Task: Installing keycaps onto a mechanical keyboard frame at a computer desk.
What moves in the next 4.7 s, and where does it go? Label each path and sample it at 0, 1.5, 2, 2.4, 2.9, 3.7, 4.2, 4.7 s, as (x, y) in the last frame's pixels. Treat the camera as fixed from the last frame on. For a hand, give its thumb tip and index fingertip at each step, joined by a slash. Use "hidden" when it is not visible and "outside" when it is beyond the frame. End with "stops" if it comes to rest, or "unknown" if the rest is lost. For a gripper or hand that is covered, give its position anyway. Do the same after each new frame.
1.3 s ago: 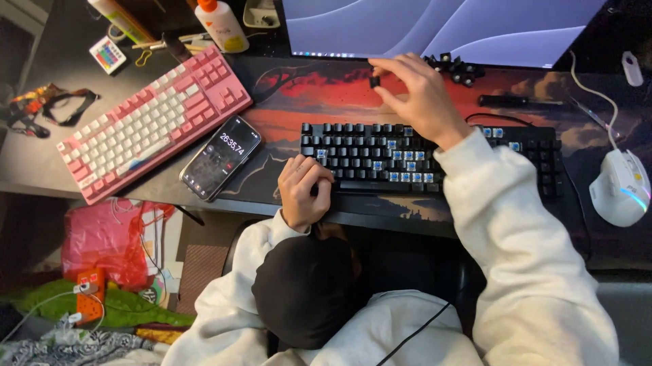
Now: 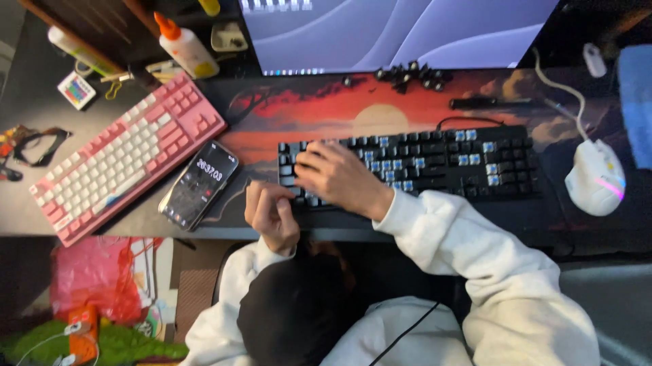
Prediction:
left hand: (280, 193)/(294, 198) (302, 182)/(307, 168) stops
right hand: (293, 178)/(296, 171) (584, 176)/(594, 148) (583, 176)/(591, 148) (581, 178)/(588, 151) (581, 172)/(596, 145) (574, 173)/(580, 148) stops

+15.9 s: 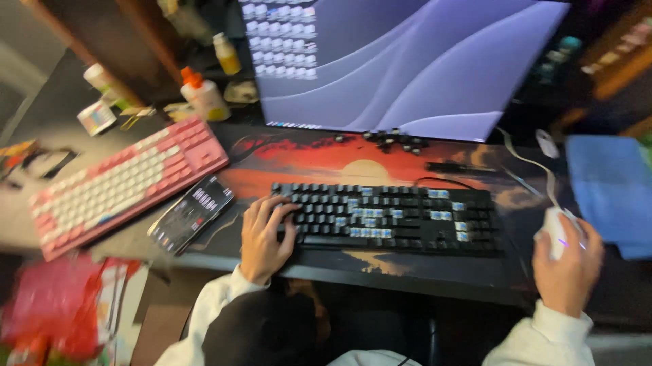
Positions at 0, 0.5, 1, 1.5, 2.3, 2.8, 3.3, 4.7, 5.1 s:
left hand: (288, 219)/(296, 207) (133, 228)/(117, 213) (100, 245)/(75, 233) (135, 218)/(117, 203) (131, 212)/(123, 204) stops
right hand: (544, 234)/(560, 216) (552, 229)/(565, 210) (543, 233)/(562, 214) (519, 211)/(533, 194) (545, 239)/(559, 219) stops

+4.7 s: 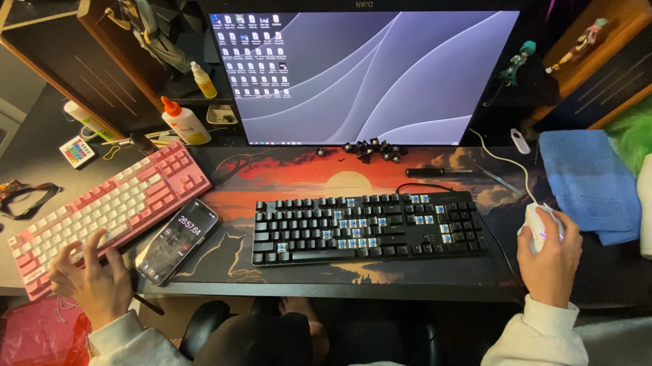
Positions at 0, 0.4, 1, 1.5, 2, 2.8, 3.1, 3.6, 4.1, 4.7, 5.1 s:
white wired mouse: (539, 227) (539, 227) (538, 227) (537, 228) (535, 230) (529, 231) (528, 229) (528, 229) (526, 232) (526, 233) (530, 229)
left hand: (112, 247)/(105, 237) (112, 247)/(105, 237) (107, 243)/(79, 229) (106, 244)/(80, 228) (95, 248)/(75, 236) (292, 241)/(294, 227) (293, 241)/(294, 228) (290, 240)/(291, 229) stops
right hand: (527, 231)/(536, 211) (526, 231)/(537, 211) (526, 231)/(537, 211) (527, 231)/(536, 211) (527, 233)/(535, 211) (523, 236)/(526, 213) stops

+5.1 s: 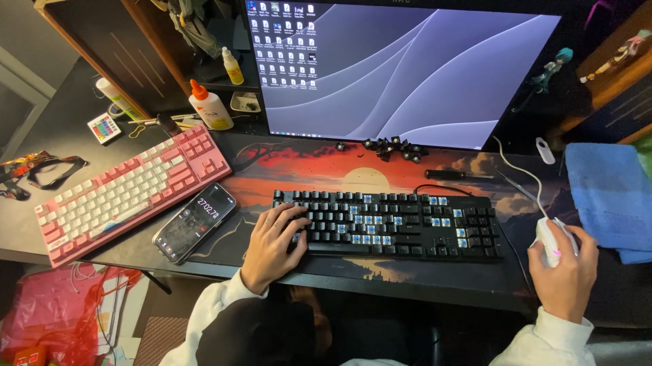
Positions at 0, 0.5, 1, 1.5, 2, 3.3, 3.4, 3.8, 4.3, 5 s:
black keycap: hidden hidden hidden (374, 145) (378, 166) hidden hidden hidden hidden hidden
black keycap: (340, 146) (340, 146) (340, 146) (340, 146) (340, 146) (340, 146) (340, 146) (340, 146) (353, 175) (374, 225)
left hand: (305, 230)/(308, 222) (305, 229)/(308, 221) (302, 228)/(308, 222) (300, 227)/(306, 221) (301, 227)/(307, 223) (301, 226)/(307, 221) (300, 227)/(307, 222) (301, 227)/(305, 223) (299, 227)/(306, 223) (288, 225)/(297, 221)
right hand: (543, 245)/(548, 224) (541, 244)/(559, 218) (430, 183)/(426, 174) (367, 150)/(371, 140) (384, 172)/(371, 159) (338, 244)/(340, 231) (342, 243)/(343, 231) (339, 159)/(334, 136) (353, 179)/(342, 171) (375, 231)/(375, 220)

